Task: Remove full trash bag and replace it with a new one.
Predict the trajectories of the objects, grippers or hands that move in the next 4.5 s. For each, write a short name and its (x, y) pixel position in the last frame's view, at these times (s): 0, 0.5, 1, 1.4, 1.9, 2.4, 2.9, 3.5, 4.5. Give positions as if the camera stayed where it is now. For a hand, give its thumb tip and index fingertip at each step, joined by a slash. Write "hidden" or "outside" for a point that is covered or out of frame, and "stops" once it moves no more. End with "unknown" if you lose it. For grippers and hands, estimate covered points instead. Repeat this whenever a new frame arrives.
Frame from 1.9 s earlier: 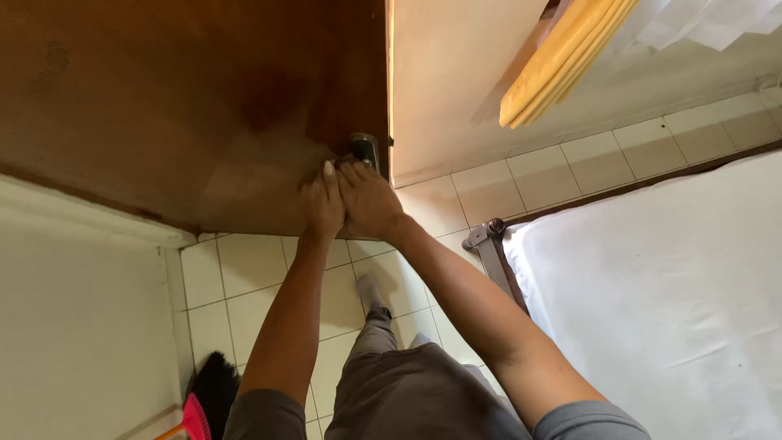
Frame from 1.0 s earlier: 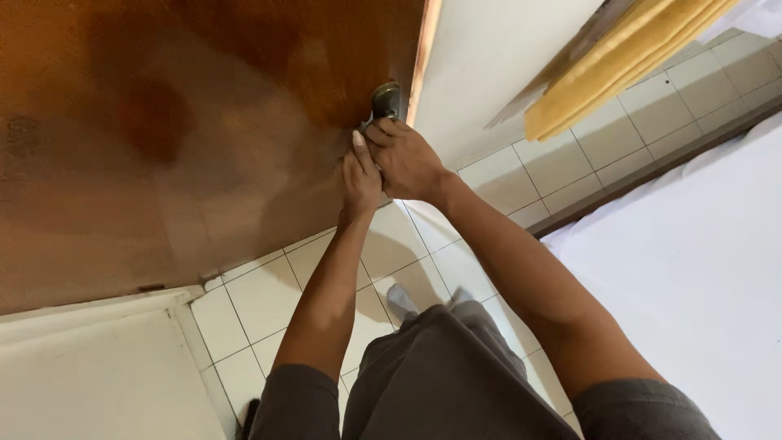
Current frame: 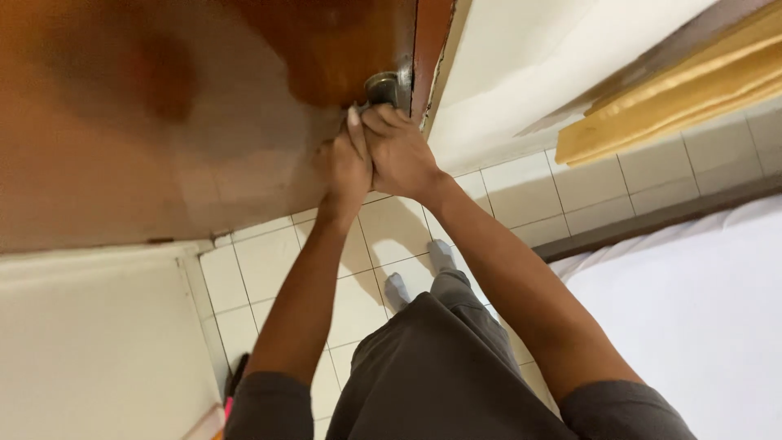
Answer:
brown wooden door: (220, 110) (238, 108) stops
left hand: (354, 111)/(364, 122) (374, 180)/(333, 156) (361, 311)/(377, 300) (383, 364)/(394, 358) outside outside outside outside outside
right hand: (357, 164)/(351, 114) (370, 179)/(355, 143) (399, 292)/(394, 289) (387, 341)/(383, 340) outside outside outside outside outside

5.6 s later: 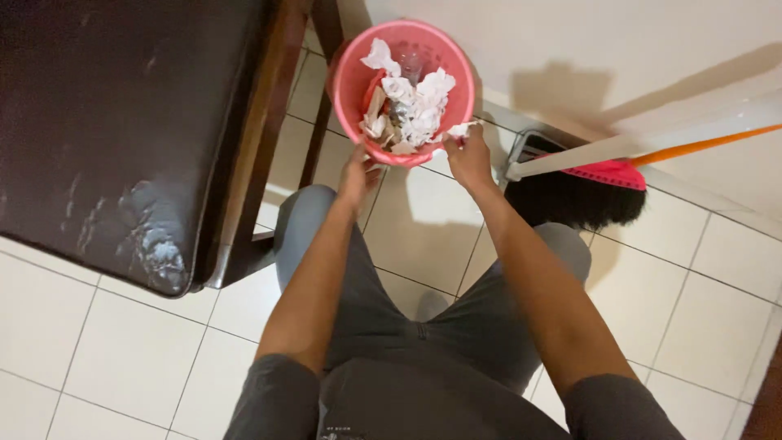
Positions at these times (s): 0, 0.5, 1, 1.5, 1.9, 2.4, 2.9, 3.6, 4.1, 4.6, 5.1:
red plastic trash bag: (403, 92) (421, 148) (429, 157) (439, 150) (433, 153) (448, 161) (432, 154) (427, 153) (434, 163) (435, 163) (440, 154)
white perforated wastebasket: (403, 98) (422, 149) (443, 145) stops
left hand: (356, 145)/(362, 149) (349, 159)/(368, 165) (360, 157)/(363, 158) (401, 143)/(398, 147) (398, 107)/(369, 96) (404, 130)/(407, 129) (391, 173)/(381, 175) (349, 151)/(350, 164) (385, 170)/(366, 153) (360, 158)/(357, 155) (367, 146)/(365, 145)
right hand: (445, 136)/(462, 134) (452, 205)/(460, 199) (488, 201)/(490, 190) (459, 179)/(458, 184) (461, 204)/(468, 199) (507, 203)/(512, 199) (490, 163)/(494, 159) (499, 170)/(510, 176) (471, 191)/(495, 158) (505, 178)/(510, 179) (516, 167)/(509, 155)

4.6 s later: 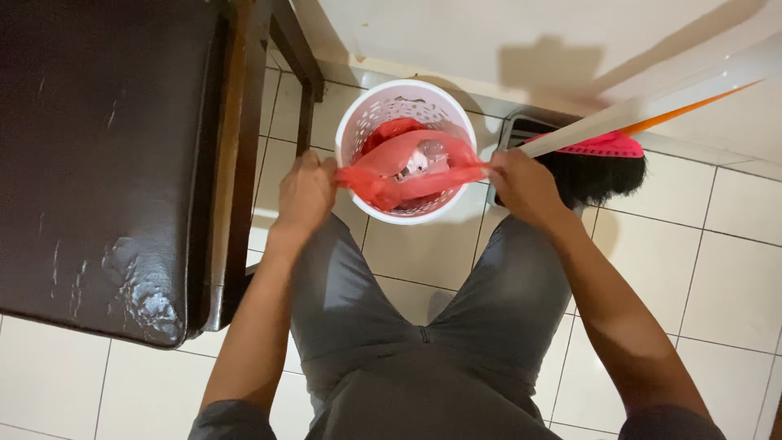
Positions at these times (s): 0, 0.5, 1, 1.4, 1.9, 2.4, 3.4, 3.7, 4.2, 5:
red plastic trash bag: (411, 169) (415, 158) (420, 170) (410, 164) (418, 162) (410, 166) (403, 159) (399, 164) stops
left hand: (332, 175)/(329, 173) (338, 161)/(335, 161) (382, 190)/(379, 197) (416, 169)/(418, 135) (415, 162)/(415, 160) (388, 139)/(389, 144) (404, 143)/(405, 138) (411, 150)/(403, 164) (404, 150)/(418, 163) (404, 193)/(410, 194)
right hand: (489, 173)/(494, 172) (498, 160)/(490, 147) (485, 153)/(490, 154) (436, 170)/(423, 155) (428, 200)/(433, 183) (436, 209)/(438, 206) (404, 206)/(404, 197) (415, 200)/(408, 181) (411, 201)/(403, 189) (419, 164)/(423, 174)

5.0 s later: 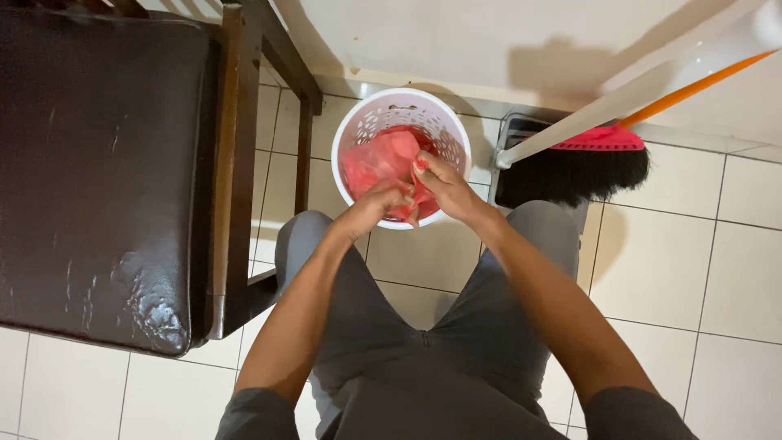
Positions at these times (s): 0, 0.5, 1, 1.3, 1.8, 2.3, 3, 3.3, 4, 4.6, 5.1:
red plastic trash bag: (390, 170) (397, 162) (405, 164) (405, 172) (400, 170) (408, 180) (415, 176) (419, 177) (413, 95) hidden hidden
left hand: (402, 197)/(408, 198) (414, 204)/(405, 199) (419, 201)/(411, 198) (413, 204)/(410, 200) (409, 171)/(411, 173) (384, 157)/(390, 170) (355, 146)/(364, 166) (404, 150)/(408, 166) (450, 186)/(465, 143) unknown
right hand: (416, 168)/(420, 178) (413, 155)/(422, 161) (414, 162)/(419, 173) (416, 170)/(417, 175) (408, 202)/(422, 187) (448, 185)/(450, 182) (486, 179)/(491, 186) (458, 177)/(459, 175) (456, 166)/(457, 154) unknown

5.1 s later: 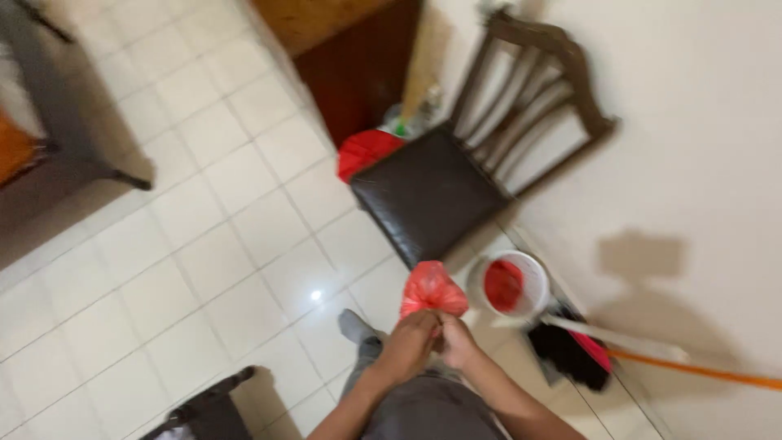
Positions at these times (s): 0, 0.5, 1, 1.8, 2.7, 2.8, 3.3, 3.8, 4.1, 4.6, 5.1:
red plastic trash bag: (433, 295) (329, 225) (284, 168) (139, 65) outside outside outside outside outside outside outside
left hand: (430, 336)/(435, 324) (254, 253)/(255, 256) (206, 168)/(210, 179) (72, 43)/(80, 52) outside outside outside outside outside outside outside
right hand: (433, 309)/(426, 316) (317, 222)/(310, 225) (262, 144)/(259, 145) (94, 28)/(95, 27) outside outside outside outside outside outside outside

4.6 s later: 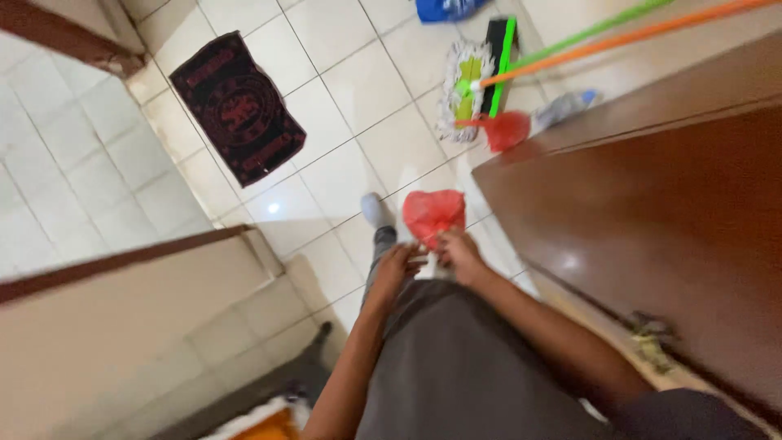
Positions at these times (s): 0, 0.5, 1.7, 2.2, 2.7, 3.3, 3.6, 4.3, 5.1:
red plastic trash bag: (434, 215) (441, 143) (509, 126) (503, 125) (523, 107) (523, 107) (523, 107) (523, 107) hidden
left hand: (407, 249)/(418, 251) (377, 120)/(383, 131) (501, 91)/(491, 97) (478, 94)/(472, 101) (421, 121)/(419, 128) (447, 144)/(438, 153) (449, 186)/(438, 188) (438, 271)/(426, 268) outside/(526, 438)
right hand: (439, 232)/(440, 234) (451, 149)/(447, 152) (531, 110)/(523, 113) (527, 105)/(519, 108) (489, 136)/(484, 142) (430, 175)/(428, 177) (404, 226)/(399, 228) (344, 331)/(342, 327) outside

